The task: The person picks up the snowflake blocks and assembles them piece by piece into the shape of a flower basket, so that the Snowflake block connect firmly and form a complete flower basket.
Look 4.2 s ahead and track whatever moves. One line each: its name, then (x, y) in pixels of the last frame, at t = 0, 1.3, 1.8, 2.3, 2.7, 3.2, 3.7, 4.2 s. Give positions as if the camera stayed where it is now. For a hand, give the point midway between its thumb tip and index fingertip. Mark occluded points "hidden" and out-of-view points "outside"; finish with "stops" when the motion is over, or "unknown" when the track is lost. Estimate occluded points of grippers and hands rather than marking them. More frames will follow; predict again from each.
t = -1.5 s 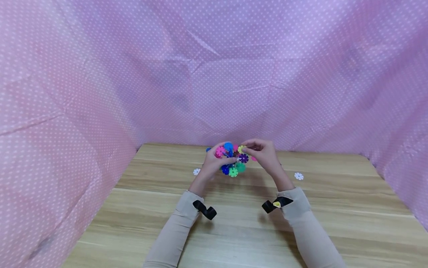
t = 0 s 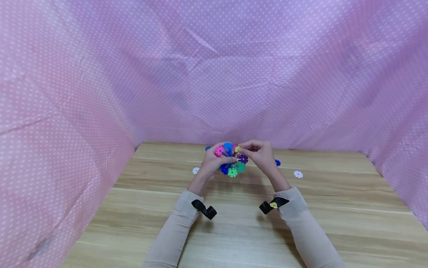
multicolored snowflake block basket: (231, 160) (231, 157) (231, 159) (233, 161) (234, 163) (246, 178) stops
yellow snowflake block: (237, 150) (242, 149) (245, 155) (245, 157) (247, 162) (257, 175) stops
white snowflake block: (298, 174) (298, 174) (298, 174) (298, 174) (298, 174) (295, 173) (254, 160) (248, 164)
left hand: (232, 152) (231, 147) (232, 149) (233, 150) (236, 153) (247, 169) stops
right hand: (238, 149) (242, 148) (249, 149) (291, 161) (297, 172) (293, 174) (255, 159) (248, 163)

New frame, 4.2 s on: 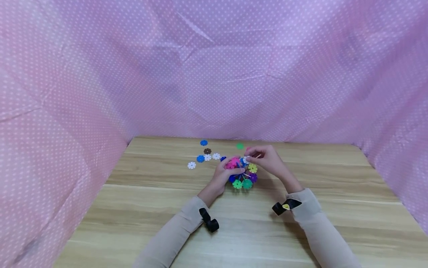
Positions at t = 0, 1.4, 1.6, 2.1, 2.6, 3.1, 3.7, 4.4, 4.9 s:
multicolored snowflake block basket: (241, 173) (237, 166) (234, 169) (235, 176) (233, 179) (233, 180) (234, 179) (237, 177) (239, 177)
yellow snowflake block: (253, 168) (250, 168) (246, 174) (246, 182) (243, 184) (243, 185) (244, 184) (247, 184) (249, 184)
white snowflake block: (245, 160) (248, 157) (246, 164) (247, 172) (245, 175) (246, 176) (247, 175) (250, 175) (252, 175)
dark blue snowflake block: (273, 157) (273, 157) (273, 157) (273, 157) (272, 156) (273, 156) (269, 163) (245, 163) (244, 166)
left hand: (241, 163) (234, 158) (235, 161) (234, 166) (232, 170) (234, 171) (235, 169) (238, 169) (239, 169)
right hand: (245, 158) (246, 157) (245, 163) (258, 157) (273, 157) (272, 158) (269, 164) (245, 161) (243, 164)

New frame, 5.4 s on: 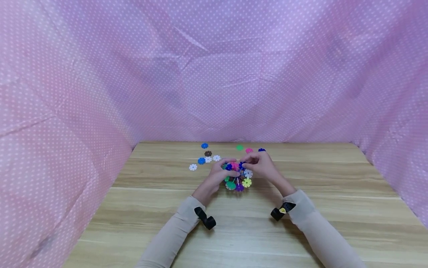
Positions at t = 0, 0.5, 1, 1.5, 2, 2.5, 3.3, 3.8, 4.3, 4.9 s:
yellow snowflake block: (247, 182) (242, 184) (238, 185) (237, 186) (237, 187) (237, 186) (238, 189) stops
white snowflake block: (248, 173) (247, 176) (245, 178) (243, 179) (243, 180) (244, 179) (243, 182) (244, 183) stops
dark blue snowflake block: (242, 166) (244, 167) (245, 170) (243, 171) (243, 171) (244, 171) (243, 174) (244, 175) stops
dark blue snowflake block: (261, 150) (261, 150) (261, 150) (260, 151) (261, 152) (262, 155) (241, 163) (238, 166) stops
right hand: (241, 165) (244, 166) (244, 164) (260, 151) (260, 154) (260, 157) (239, 162) (236, 167) stops

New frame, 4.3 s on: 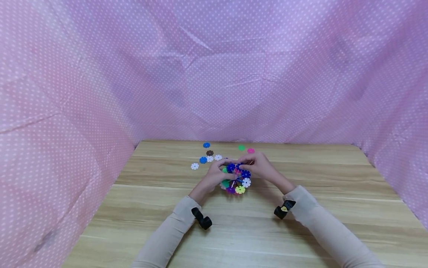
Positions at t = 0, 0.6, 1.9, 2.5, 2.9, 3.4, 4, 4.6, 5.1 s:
multicolored snowflake block basket: (236, 179) (236, 180) (237, 181) (239, 182) (239, 178) (240, 179) (251, 168) (271, 163) (273, 166)
yellow snowflake block: (240, 190) (240, 190) (241, 192) (244, 192) (245, 188) (246, 189) (257, 177) (278, 169) (281, 171)
white snowflake block: (246, 182) (247, 184) (247, 185) (250, 184) (250, 181) (251, 182) (261, 170) (282, 164) (284, 167)
dark blue snowflake block: (246, 174) (247, 176) (247, 177) (250, 177) (248, 171) (249, 171) (260, 160) (281, 156) (283, 158)
dark blue snowflake block: (239, 166) (240, 167) (240, 169) (242, 170) (241, 166) (241, 167) (252, 155) (272, 151) (275, 154)
left hand: (236, 170) (237, 171) (237, 175) (239, 174) (235, 170) (229, 173) (237, 164) (259, 158) (263, 161)
right hand: (238, 166) (238, 168) (237, 170) (238, 169) (245, 169) (247, 173) (261, 164) (284, 160) (286, 163)

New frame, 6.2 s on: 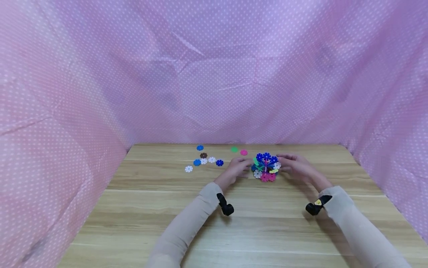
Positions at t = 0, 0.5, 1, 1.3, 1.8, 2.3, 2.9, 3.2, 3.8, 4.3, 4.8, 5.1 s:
white snowflake block: (189, 169) (189, 169) (189, 169) (188, 170) (188, 170) (195, 170) (215, 157) (217, 156) (221, 154) (222, 155) (220, 156) (210, 155)
dark blue snowflake block: (219, 162) (219, 162) (219, 162) (219, 164) (221, 167) (224, 169) (223, 153) (224, 153) (227, 150) (228, 151) (224, 152) (214, 149)
left hand: (251, 161) (214, 152) (187, 167) (185, 170) (186, 174) (192, 169) (211, 156) (213, 154) (218, 152) (219, 152) (218, 155) (209, 152)
right hand: (278, 158) (256, 143) (219, 161) (217, 166) (218, 169) (223, 169) (222, 153) (224, 152) (225, 150) (226, 151) (221, 151) (217, 150)

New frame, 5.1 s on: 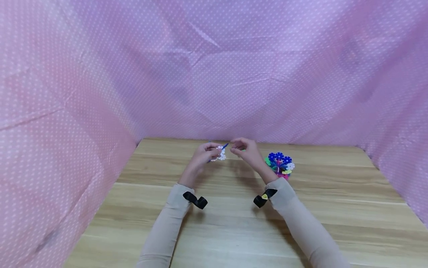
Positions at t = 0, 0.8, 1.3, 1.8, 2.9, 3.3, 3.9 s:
white snowflake block: hidden (221, 159) (231, 160) (240, 145) (236, 147) stops
left hand: (220, 149) (217, 147) (221, 149) (225, 152) (228, 151) stops
right hand: (229, 147) (220, 159) (230, 160) (240, 143) (236, 144) stops

